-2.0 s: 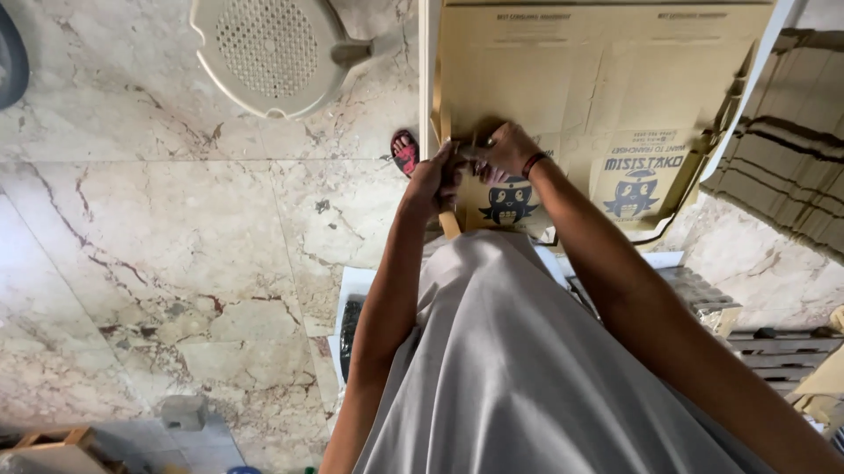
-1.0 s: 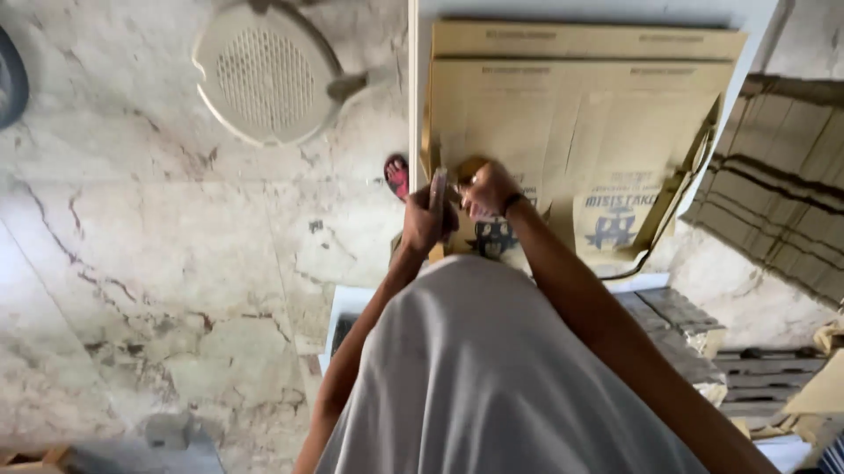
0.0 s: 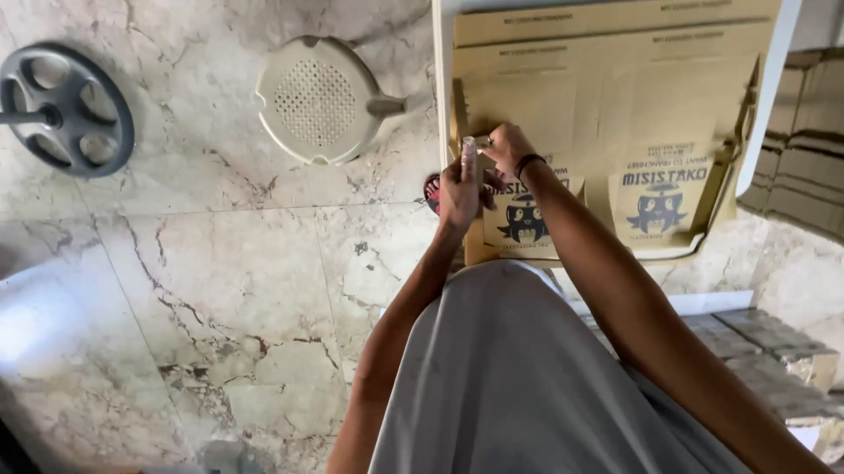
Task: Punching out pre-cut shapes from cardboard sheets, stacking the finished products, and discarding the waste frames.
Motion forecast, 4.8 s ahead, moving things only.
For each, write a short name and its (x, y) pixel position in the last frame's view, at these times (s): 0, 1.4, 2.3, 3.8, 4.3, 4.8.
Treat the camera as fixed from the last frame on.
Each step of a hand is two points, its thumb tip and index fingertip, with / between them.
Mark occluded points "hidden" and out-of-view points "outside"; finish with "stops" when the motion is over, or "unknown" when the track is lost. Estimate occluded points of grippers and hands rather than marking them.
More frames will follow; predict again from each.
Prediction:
left hand: (474, 147)/(496, 169) (472, 231)/(443, 217) (555, 163)/(564, 101) (539, 149)/(569, 94) (568, 161)/(574, 101) (548, 278)/(549, 254)
right hand: (486, 151)/(494, 157) (603, 192)/(612, 217) (608, 173)/(603, 199) (631, 172)/(614, 197) (598, 200)/(592, 217) (587, 215)/(592, 219)

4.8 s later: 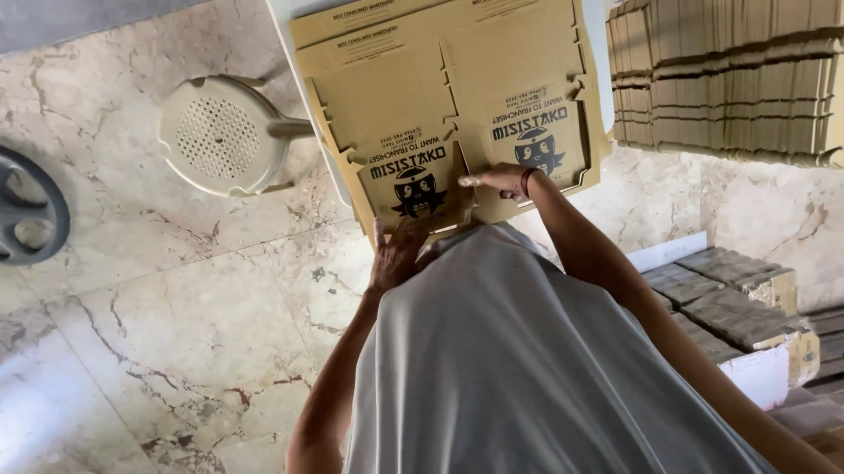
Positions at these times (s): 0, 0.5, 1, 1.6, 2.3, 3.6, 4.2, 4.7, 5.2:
printed die-cut cardboard sheets: (451, 116) (456, 108) (467, 103) (460, 104) (460, 97) (457, 99) (467, 99) (469, 95) (450, 110)
left hand: (439, 246)/(435, 222) (433, 255)/(425, 231) (482, 191)/(472, 171) (456, 129)/(462, 151) (469, 118)/(494, 129) (468, 102)/(489, 119) (507, 64)/(522, 101) (498, 110)/(500, 103) (487, 214)/(466, 224)
right hand: (465, 178)/(482, 184) (471, 188)/(494, 185) (497, 197)/(514, 201) (484, 120)/(510, 132) (481, 112)/(513, 129) (480, 126)/(494, 145) (443, 98)/(448, 97) (468, 86)/(469, 96) (606, 153)/(607, 163)

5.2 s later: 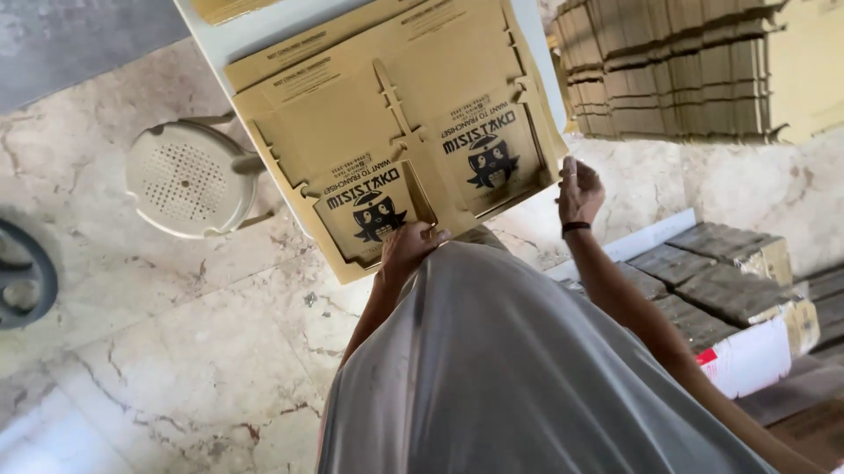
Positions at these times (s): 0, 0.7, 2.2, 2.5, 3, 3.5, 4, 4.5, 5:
printed die-cut cardboard sheets: (398, 138) (415, 148) (414, 179) (419, 174) (459, 168) (441, 146) (402, 133) (414, 137) (420, 143)
left hand: (448, 234)/(431, 246) (328, 95)/(304, 72) (479, 245)/(475, 234) (339, 285)/(333, 292) (354, 260)/(342, 252) (360, 261)/(348, 239) (477, 186)/(453, 146) (535, 171)/(513, 114) (513, 165)/(519, 113)
right hand: (561, 158)/(566, 167) (436, 227)/(438, 236) (537, 207)/(539, 198) (535, 205)/(536, 198) (524, 215)/(518, 204) (570, 186)/(561, 179) (549, 183)/(554, 183) (548, 182)/(556, 190) (548, 184)/(550, 191)

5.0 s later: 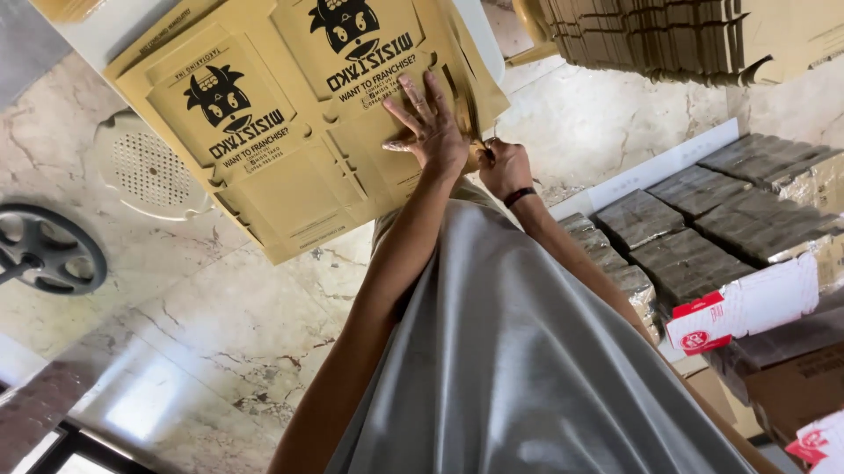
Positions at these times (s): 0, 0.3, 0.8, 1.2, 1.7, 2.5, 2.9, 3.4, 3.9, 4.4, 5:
printed die-cut cardboard sheets: (316, 118) (312, 112) (301, 115) (307, 99) (315, 113) (313, 103) (314, 100) (328, 107) (313, 115) stops
left hand: (437, 126)/(425, 65) (458, 138)/(430, 68) (431, 144)/(433, 81) (461, 130)/(429, 60) (458, 134)/(430, 72) (451, 128)/(434, 72) (439, 138)/(434, 72) (445, 163)/(434, 137) (393, 164)/(430, 145) (380, 171)/(432, 151) (370, 155)/(420, 133)
right hand: (483, 145)/(487, 152) (476, 144)/(482, 135) (479, 144)/(479, 143) (496, 137)/(485, 132) (470, 135)/(478, 158) (473, 148)/(492, 163) (490, 122)/(486, 151) (430, 166)/(432, 184) (408, 172)/(410, 193) (394, 185)/(405, 208) (368, 197)/(362, 207)

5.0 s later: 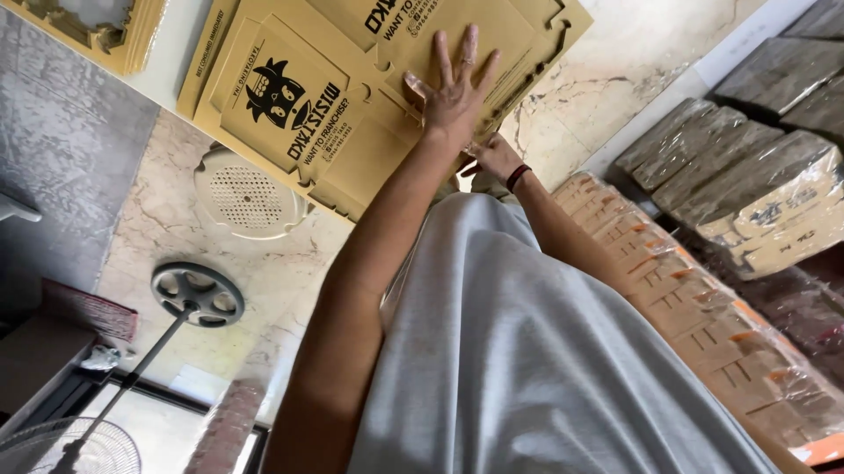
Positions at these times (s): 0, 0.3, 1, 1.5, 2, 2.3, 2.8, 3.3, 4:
printed die-cut cardboard sheets: (376, 72) (378, 56) (375, 52) (369, 52) (387, 53) (389, 57) (383, 45) (401, 48) (378, 51)
left hand: (448, 96)/(497, 46) (438, 93)/(496, 43) (448, 110)/(491, 44) (450, 91)/(489, 24) (457, 94)/(490, 25) (465, 74)/(480, 33) (567, 53)/(561, 27) (584, 14)/outside outside
right hand: (458, 145)/(455, 159) (458, 131)/(463, 139) (460, 116)/(455, 131) (461, 121)/(466, 131) (469, 121)/(465, 144) (551, 43)/(542, 53) outside outside outside

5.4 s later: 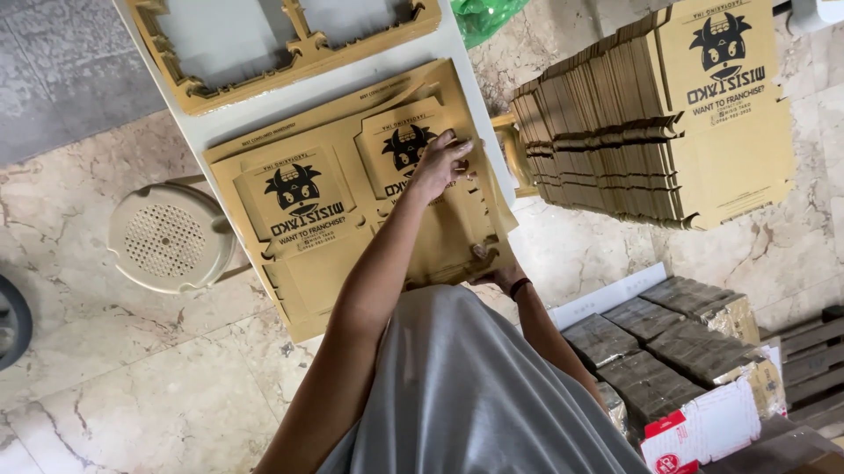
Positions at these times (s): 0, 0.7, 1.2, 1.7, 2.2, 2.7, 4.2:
printed die-cut cardboard sheets: (363, 211) (357, 198) (352, 195) (349, 198) (349, 206) (349, 206) (368, 194)
printed cardboard box cutout: (429, 191) (423, 192) (436, 175) (618, 158) outside (745, 116) (732, 112)
left hand: (473, 145)/(465, 134) (458, 140)/(454, 130) (452, 139)/(450, 124) (471, 140)/(459, 130) (459, 179)/(441, 147) (616, 66)/outside (315, 313)/(286, 320)
right hand: (474, 246)/(478, 250) (487, 256)/(483, 247) (509, 234)/(509, 223) (666, 212)/(664, 195) outside (796, 169)/(776, 192) (519, 213)/(530, 201)

